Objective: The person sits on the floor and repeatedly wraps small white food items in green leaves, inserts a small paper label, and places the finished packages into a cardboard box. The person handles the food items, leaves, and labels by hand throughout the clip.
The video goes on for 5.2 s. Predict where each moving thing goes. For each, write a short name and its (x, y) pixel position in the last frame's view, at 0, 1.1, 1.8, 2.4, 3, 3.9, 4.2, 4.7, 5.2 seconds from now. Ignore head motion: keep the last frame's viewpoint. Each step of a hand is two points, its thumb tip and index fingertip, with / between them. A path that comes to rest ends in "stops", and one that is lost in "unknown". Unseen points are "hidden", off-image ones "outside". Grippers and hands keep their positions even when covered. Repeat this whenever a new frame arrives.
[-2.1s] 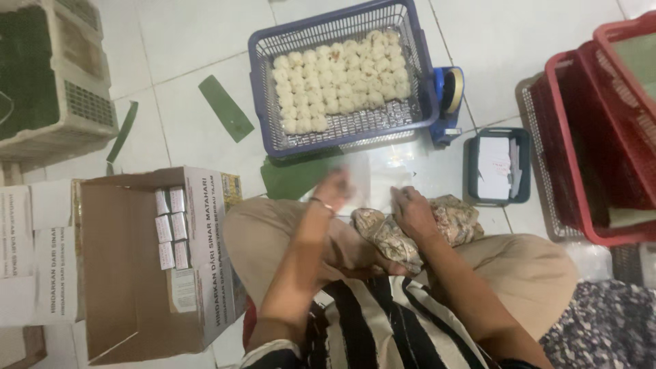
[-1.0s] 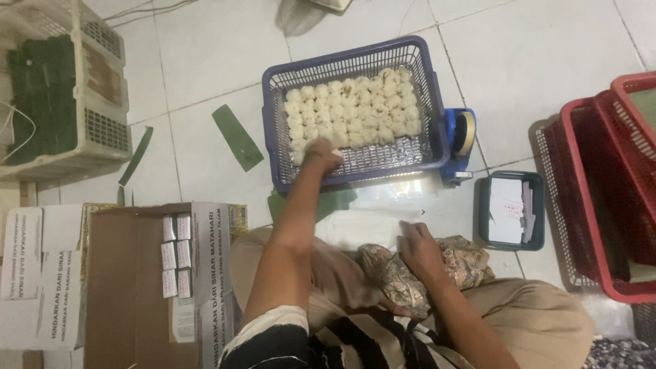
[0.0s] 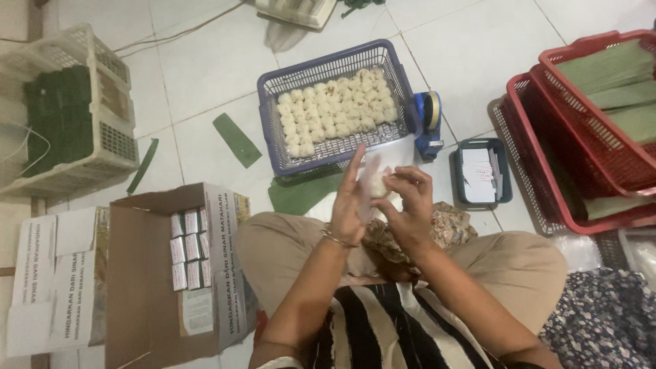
translucent plastic sheet: (375, 182) (363, 179) (377, 183) (377, 201) (380, 210) (358, 205) hidden hidden hidden
white rice ball: (377, 184) hidden (381, 186) (380, 203) (384, 214) (363, 204) hidden hidden hidden
green banana leaf wrapper: hidden hidden (297, 186) (301, 191) (299, 191) (344, 214) (381, 201) (377, 185) (379, 183)
left hand: (355, 176)/(369, 156) (374, 190)/(376, 178) (312, 203)/(306, 195) (291, 202)/(278, 189) (276, 191)/(275, 190) (341, 181)/(373, 179) (359, 188)/(373, 173) (381, 196)/(368, 170) (379, 191)/(360, 161)
right hand: (371, 201)/(384, 178) (375, 202)/(381, 178) (382, 189)/(378, 184) (382, 204)/(381, 196) (386, 216)/(384, 206) (373, 204)/(374, 190) (387, 202)/(380, 189) (385, 198)/(399, 175) (390, 191)/(392, 177)

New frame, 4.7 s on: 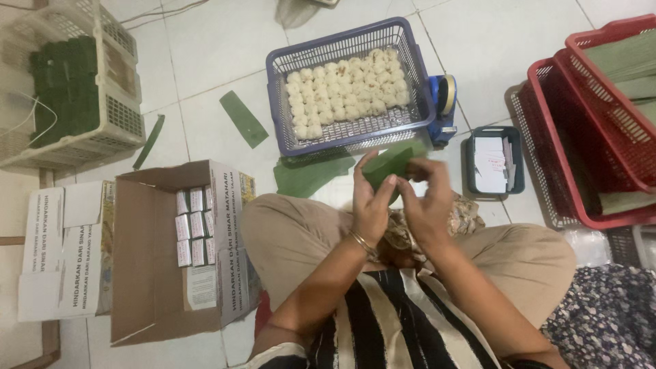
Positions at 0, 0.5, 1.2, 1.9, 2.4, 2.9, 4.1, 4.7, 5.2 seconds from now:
green banana leaf wrapper: (387, 167) (389, 166) (392, 182) (381, 172) (384, 173) (361, 186) (360, 189) (352, 196) (347, 189)
clear plastic film: hidden hidden (370, 152) (369, 180) (384, 175) (361, 186) (359, 190) hidden hidden
white paper label: hidden hidden hidden hidden hidden (496, 167) (485, 164) (372, 192) (358, 187)
left hand: (390, 179)/(378, 152) (388, 174)/(370, 143) (344, 147)/(324, 156) (352, 165)/(354, 174) (387, 176)/(379, 158) (370, 182)/(361, 170) (366, 180)/(353, 164) (366, 192)/(345, 161) (361, 183)/(346, 166)
right hand: (395, 181)/(411, 157) (400, 175)/(403, 160) (389, 178)/(397, 162) (394, 173)/(400, 162) (400, 176)/(400, 170) (429, 174)/(428, 166) (475, 162)/(473, 159) (380, 189)/(380, 178) (363, 206)/(370, 170)

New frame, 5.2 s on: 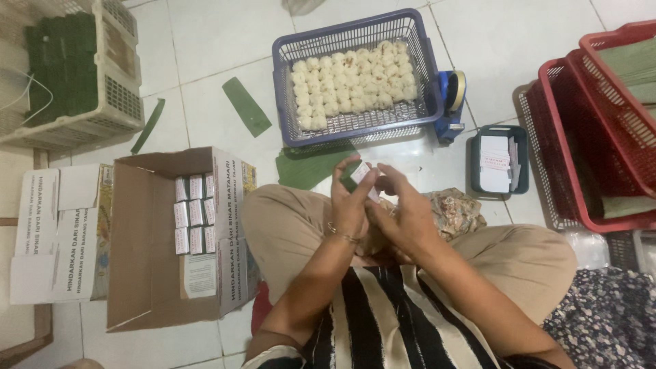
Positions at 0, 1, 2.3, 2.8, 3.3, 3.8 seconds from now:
green banana leaf wrapper: (357, 181) (410, 158) (392, 199) (298, 224) (201, 266) (208, 263)
white paper label: (367, 180) hidden (393, 194) (300, 219) (197, 266) (207, 262)
left hand: (371, 176)/(356, 158) (401, 166)/(398, 157) (391, 211)/(386, 187) (288, 225)/(290, 210) (200, 266)/(193, 268) (212, 264)/(193, 257)
right hand: (373, 200)/(383, 163) (462, 113)/(461, 111) (403, 207)/(395, 189) (317, 240)/(298, 204) (323, 207)/(321, 182) (340, 200)/(341, 182)

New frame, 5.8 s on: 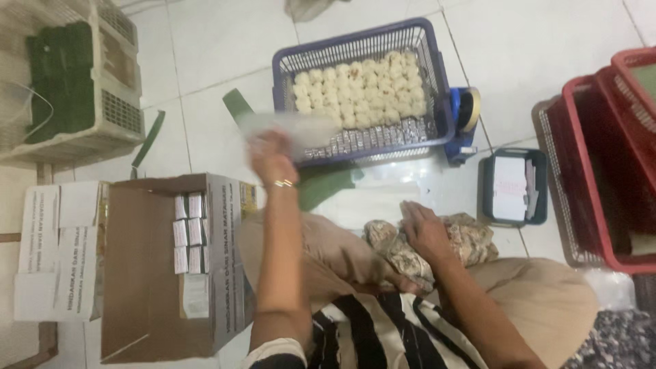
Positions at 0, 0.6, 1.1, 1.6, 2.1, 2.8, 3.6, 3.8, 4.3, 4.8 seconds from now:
translucent plastic sheet: (290, 130) (311, 111) (309, 113) (371, 159) (400, 223) (382, 217) (383, 211) (388, 206) (397, 221) (379, 231)
white rice ball: hidden hidden (323, 124) (380, 172) (397, 232) (380, 237) (387, 218) (392, 212) (402, 224) (389, 232)
green banana leaf wrapper: hidden hidden hidden hidden hidden hidden (299, 193) (306, 190) (303, 185) (359, 255)
left hand: (276, 128)/(276, 126) (323, 133)/(324, 132) (327, 132)/(321, 131) (372, 167)/(372, 160) (383, 213)/(393, 193) (387, 230)/(378, 203) (362, 206)/(362, 198) (301, 195)/(292, 185) (282, 188)/(276, 183) (328, 212)/(364, 214)
right hand: (402, 218)/(403, 198) (402, 212)/(405, 193) (405, 209)/(408, 193) (406, 203)/(411, 185) (404, 233)/(410, 210) (391, 255)/(407, 226) (393, 213)/(388, 201) (394, 211)/(391, 197) (413, 227)/(410, 215) (398, 238)/(397, 220)

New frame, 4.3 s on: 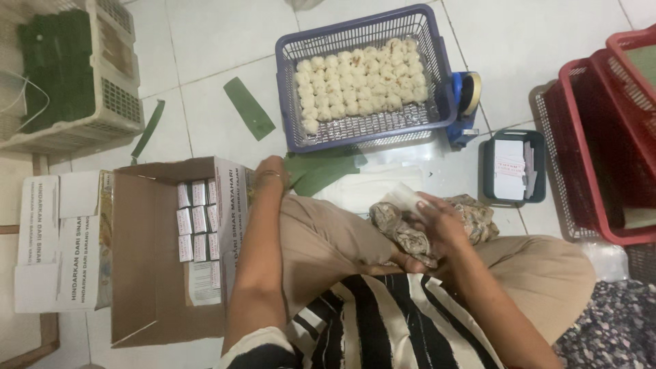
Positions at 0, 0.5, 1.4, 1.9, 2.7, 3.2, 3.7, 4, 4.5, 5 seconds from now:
green banana leaf wrapper: (313, 166) (380, 220) (422, 209) (427, 197) (402, 180) (419, 144) (418, 154) (422, 161) (409, 192) (417, 200)
clear plastic film: hidden hidden hidden hidden hidden (386, 149) (389, 149) (366, 171) (398, 193) (410, 196)
left hand: (291, 171)/(284, 166) (344, 184)/(380, 186) (417, 205)/(403, 179) (412, 211)/(406, 172) (383, 170)/(375, 163) (360, 143)/(355, 144) (366, 147)/(360, 147) (348, 166)/(341, 163) (388, 192)/(390, 178) (417, 198)/(409, 173)
right hand: (422, 203)/(418, 193) (413, 207)/(412, 191) (419, 220)/(414, 207) (414, 218)/(427, 192) (401, 180)/(412, 165) (413, 141)/(423, 125) (411, 148)/(419, 136) (417, 154)/(430, 142) (414, 193)/(421, 185) (432, 201)/(430, 193)

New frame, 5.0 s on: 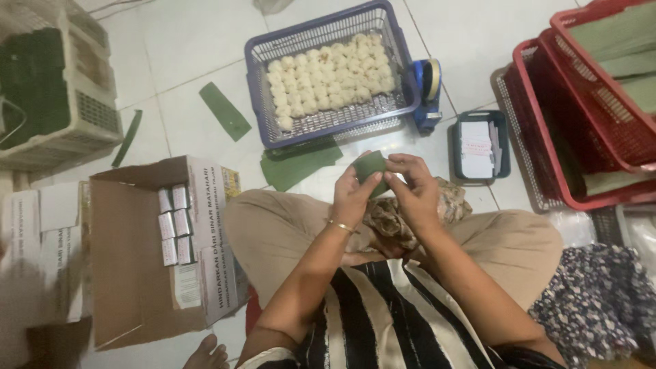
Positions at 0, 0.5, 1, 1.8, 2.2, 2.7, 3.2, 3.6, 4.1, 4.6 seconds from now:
green banana leaf wrapper: (371, 172) (371, 182) (389, 181) (356, 195) (353, 197) (373, 190) (360, 188) (348, 191) (341, 189) (381, 180)
clear plastic film: (371, 173) (371, 182) (389, 181) (356, 195) (353, 197) (373, 190) (360, 188) hidden hidden hidden
white paper label: (477, 149) (477, 149) (477, 149) (477, 149) (482, 153) (488, 154) (422, 191) (366, 187) (347, 183) hidden
left hand: (378, 176)/(371, 153) (379, 181)/(370, 163) (395, 178)/(391, 162) (362, 194)/(356, 175) (359, 196)/(354, 177) (380, 186)/(371, 168) (369, 186)/(360, 164) (360, 192)/(349, 163) (349, 182)/(339, 164) (368, 170)/(370, 169)
right hand: (389, 175)/(387, 168) (476, 137)/(475, 138) (482, 136)/(474, 131) (475, 142)/(484, 150) (476, 153)/(487, 143) (491, 147)/(493, 144) (435, 178)/(428, 172) (375, 180)/(376, 170) (352, 207)/(357, 173) (426, 122)/(436, 106)

